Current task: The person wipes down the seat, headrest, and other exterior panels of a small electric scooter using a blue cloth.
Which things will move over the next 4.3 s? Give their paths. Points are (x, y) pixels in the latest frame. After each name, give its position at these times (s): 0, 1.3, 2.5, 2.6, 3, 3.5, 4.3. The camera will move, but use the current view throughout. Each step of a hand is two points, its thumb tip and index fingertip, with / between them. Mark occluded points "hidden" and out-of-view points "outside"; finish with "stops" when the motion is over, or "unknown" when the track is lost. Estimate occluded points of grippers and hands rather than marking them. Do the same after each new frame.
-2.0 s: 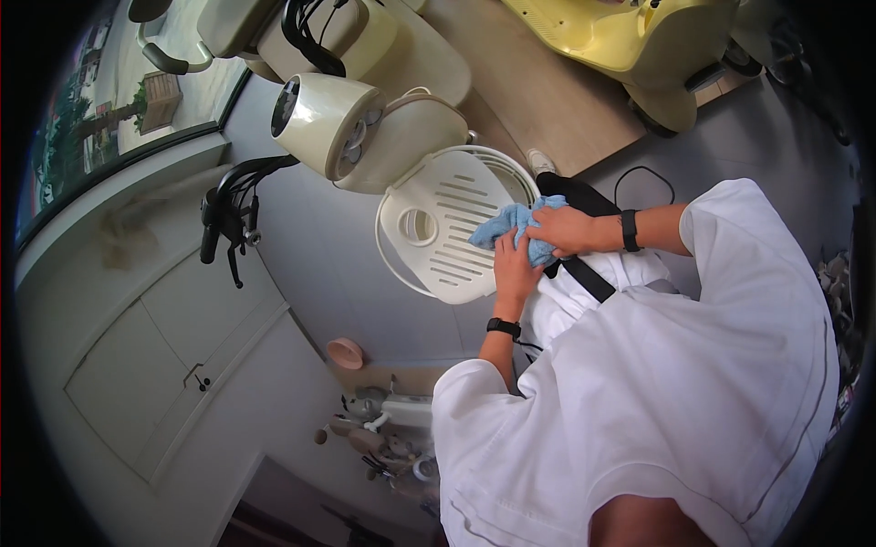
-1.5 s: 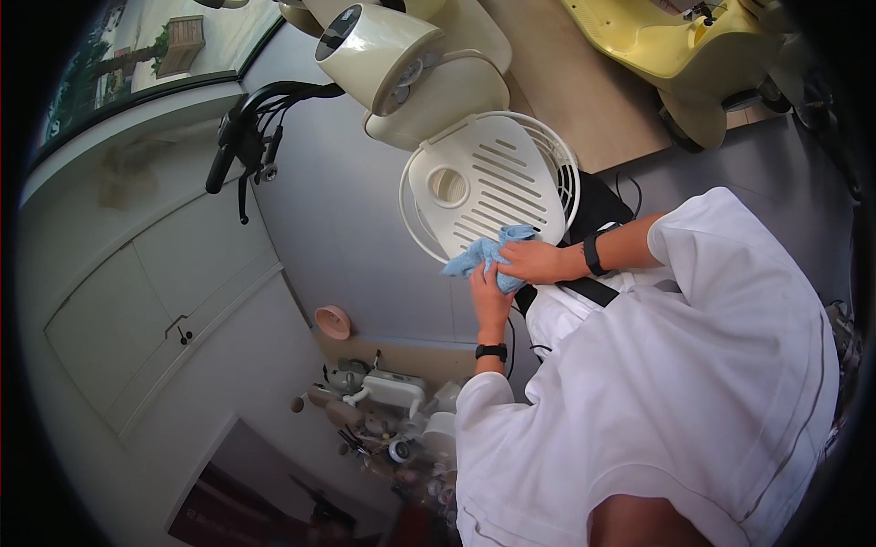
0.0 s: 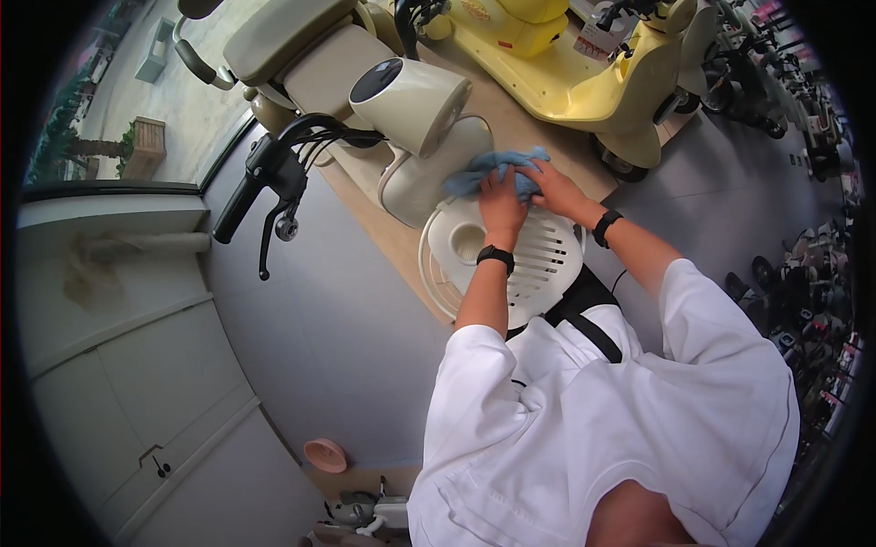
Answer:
light blue cloth: (500, 171) (522, 283) (474, 247) (457, 229) (476, 264) (474, 279) (469, 294)
left hand: (521, 198)/(510, 164) (548, 309)/(523, 286) (486, 281)/(478, 246) (468, 258)/(458, 226) (488, 295)/(476, 265) (471, 311)/(478, 280) (459, 323)/(467, 293)
right hand: (534, 200)/(519, 167) (555, 292)/(530, 285) (504, 276)/(486, 249) (487, 255)/(468, 229) (504, 290)/(486, 265) (491, 313)/(485, 284) (476, 328)/(474, 298)

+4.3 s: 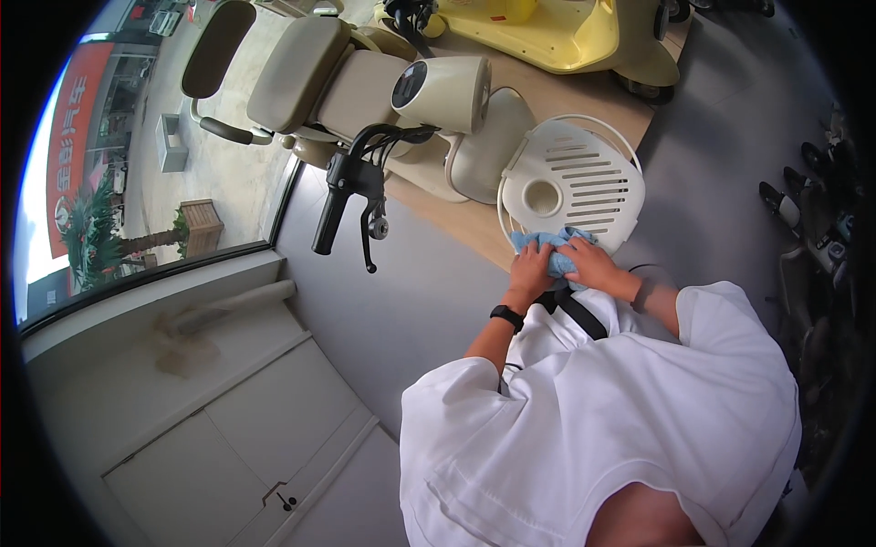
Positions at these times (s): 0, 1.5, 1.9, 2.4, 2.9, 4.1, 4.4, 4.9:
light blue cloth: (554, 248) (348, 168) (344, 228) (373, 153) (347, 189) (337, 246) (333, 176) (371, 113)
left hand: (553, 277)/(553, 246) (342, 198)/(332, 149) (342, 263)/(338, 217) (366, 158)/(385, 115) (350, 211)/(355, 167) (332, 247)/(347, 234) (329, 193)/(337, 170) (366, 144)/(370, 118)
right hand: (570, 277)/(560, 249) (354, 194)/(335, 148) (365, 268)/(336, 228) (373, 159)/(377, 115) (346, 226)/(347, 182) (334, 260)/(342, 239) (322, 198)/(327, 176) (367, 141)/(373, 122)

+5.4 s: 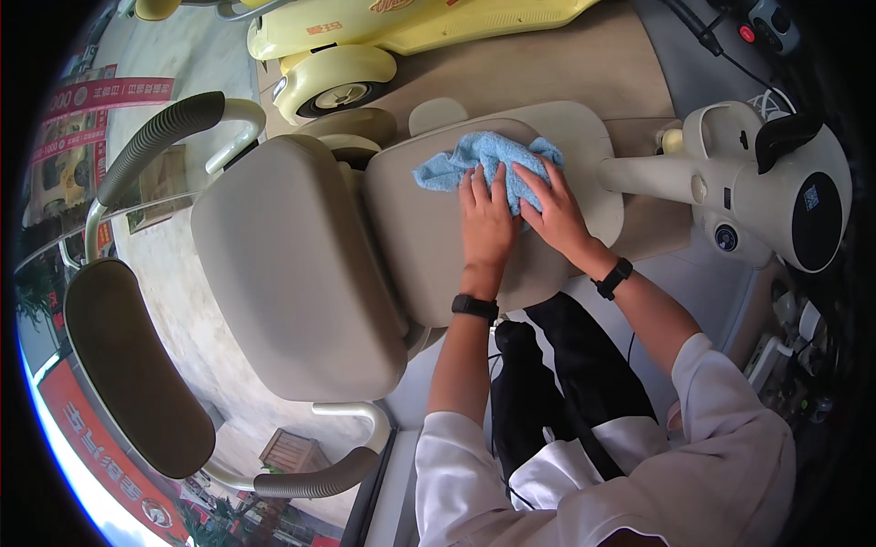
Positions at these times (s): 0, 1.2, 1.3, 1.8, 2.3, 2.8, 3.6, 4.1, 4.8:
light blue cloth: (490, 164) (418, 197) (429, 233) (439, 215) (510, 215) (434, 206) (441, 271) (513, 225) (467, 186)
left hand: (515, 206)/(500, 164) (438, 229)/(414, 196) (456, 274)/(429, 244) (466, 249)/(446, 218) (525, 257)/(519, 223) (447, 236)/(438, 204) (449, 303)/(440, 271) (525, 264)/(524, 232) (489, 213)/(481, 179)
right hand: (521, 200)/(514, 163) (442, 219)/(426, 192) (458, 268)/(441, 241) (474, 244)/(456, 215) (542, 253)/(535, 224) (461, 234)/(449, 203) (464, 300)/(448, 272) (540, 264)/(539, 234) (502, 212)/(497, 181)

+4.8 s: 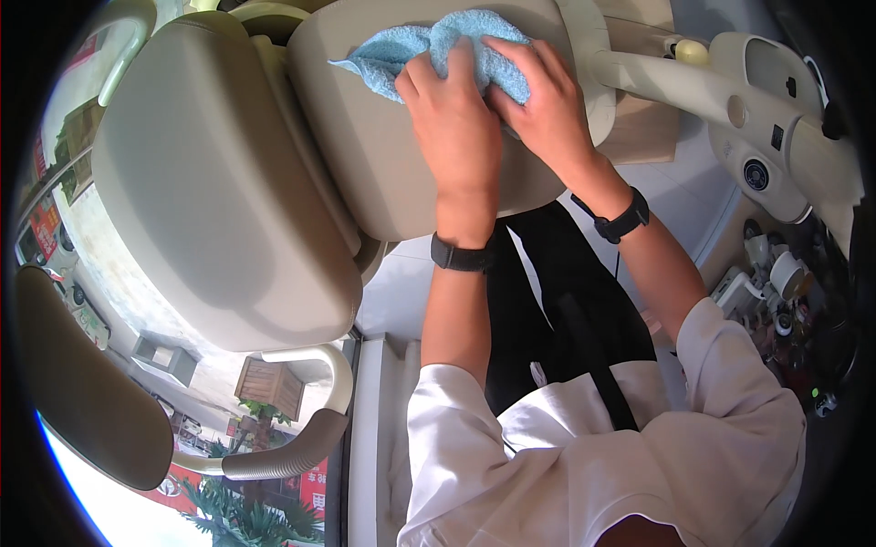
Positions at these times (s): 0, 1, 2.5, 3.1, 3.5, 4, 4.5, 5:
light blue cloth: (441, 53) (490, 92) (229, 199) (147, 139) (147, 141) (175, 163) (221, 189) (180, 75)
left hand: (471, 92)/(463, 44) (510, 139)/(511, 95) (268, 187)/(219, 188) (154, 126)/(130, 128) (146, 127)/(121, 130) (196, 159)/(171, 151) (282, 199)/(214, 182) (212, 68)/(159, 60)
right hand: (490, 90)/(488, 47) (536, 133)/(536, 95) (268, 182)/(212, 181) (143, 125)/(120, 127) (138, 131)/(113, 126) (185, 154)/(166, 138) (274, 172)/(199, 178) (200, 49)/(153, 42)

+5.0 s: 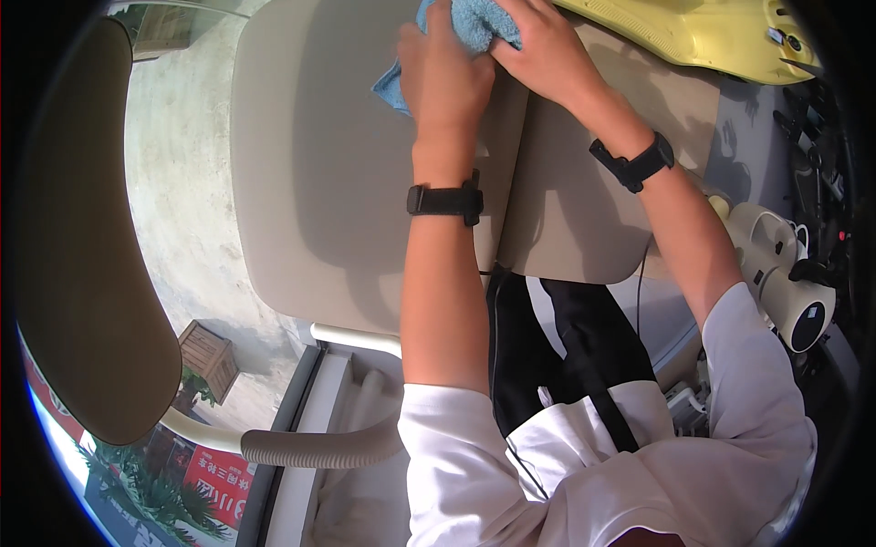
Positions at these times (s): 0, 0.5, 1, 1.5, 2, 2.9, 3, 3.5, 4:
light blue cloth: (458, 30) (433, 290) (469, 91) (396, 303) (371, 73) (301, 106) (351, 86) (307, 268) (410, 81)
left hand: (480, 51)/outside (469, 309)/(417, 286) (477, 120)/(429, 73) (440, 314)/(387, 307) (391, 109)/(342, 67) (338, 112)/(282, 109) (388, 99)/(330, 82) (346, 269)/(293, 291) (428, 117)/(372, 81)
right hand: (503, 35)/outside (466, 297)/(423, 291) (496, 98)/(460, 56) (427, 305)/(387, 308) (413, 91)/(366, 48) (332, 98)/(301, 91) (394, 75)/(350, 64) (324, 259)/(292, 256) (436, 88)/(386, 53)

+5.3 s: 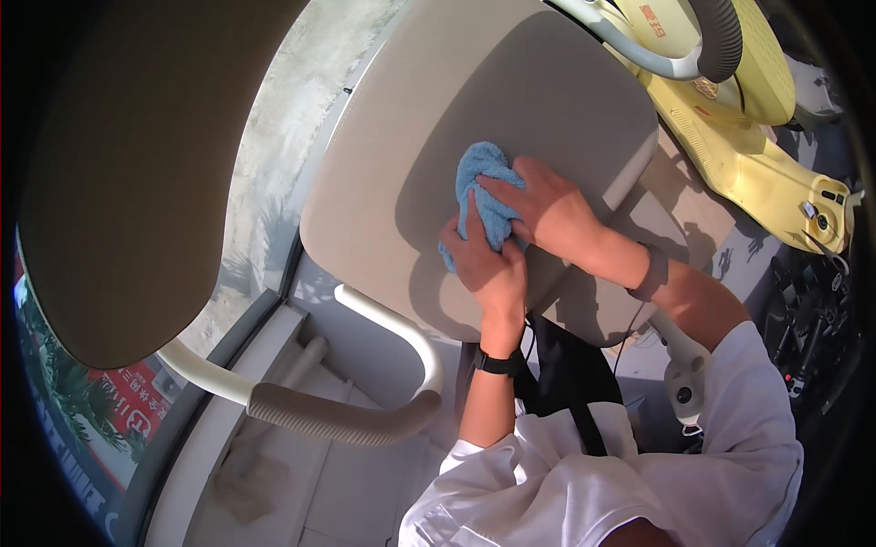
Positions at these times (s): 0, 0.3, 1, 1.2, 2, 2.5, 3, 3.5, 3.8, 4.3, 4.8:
light blue cloth: (483, 196) (374, 231) (549, 84) (576, 155) (594, 248) (595, 288) (626, 236) (593, 286) (591, 277) (635, 270) (582, 232)
left hand: (495, 238)/(469, 195) (341, 261)/(351, 235) (554, 78)/(548, 35) (582, 164)/(584, 119) (594, 272)/(605, 237) (588, 330)/(598, 293) (613, 254)/(634, 221) (584, 314)/(604, 283) (584, 297)/(602, 269) (623, 295)/(648, 272) (578, 247)/(577, 220)
right hand: (508, 213)/(482, 181) (352, 242)/(338, 229) (579, 77)/(573, 34) (598, 165)/(601, 118) (605, 266)/(621, 239) (593, 318)/(618, 289) (635, 246)/(648, 221) (602, 303)/(610, 281) (597, 292)/(611, 272) (635, 296)/(653, 273) (581, 243)/(594, 223)

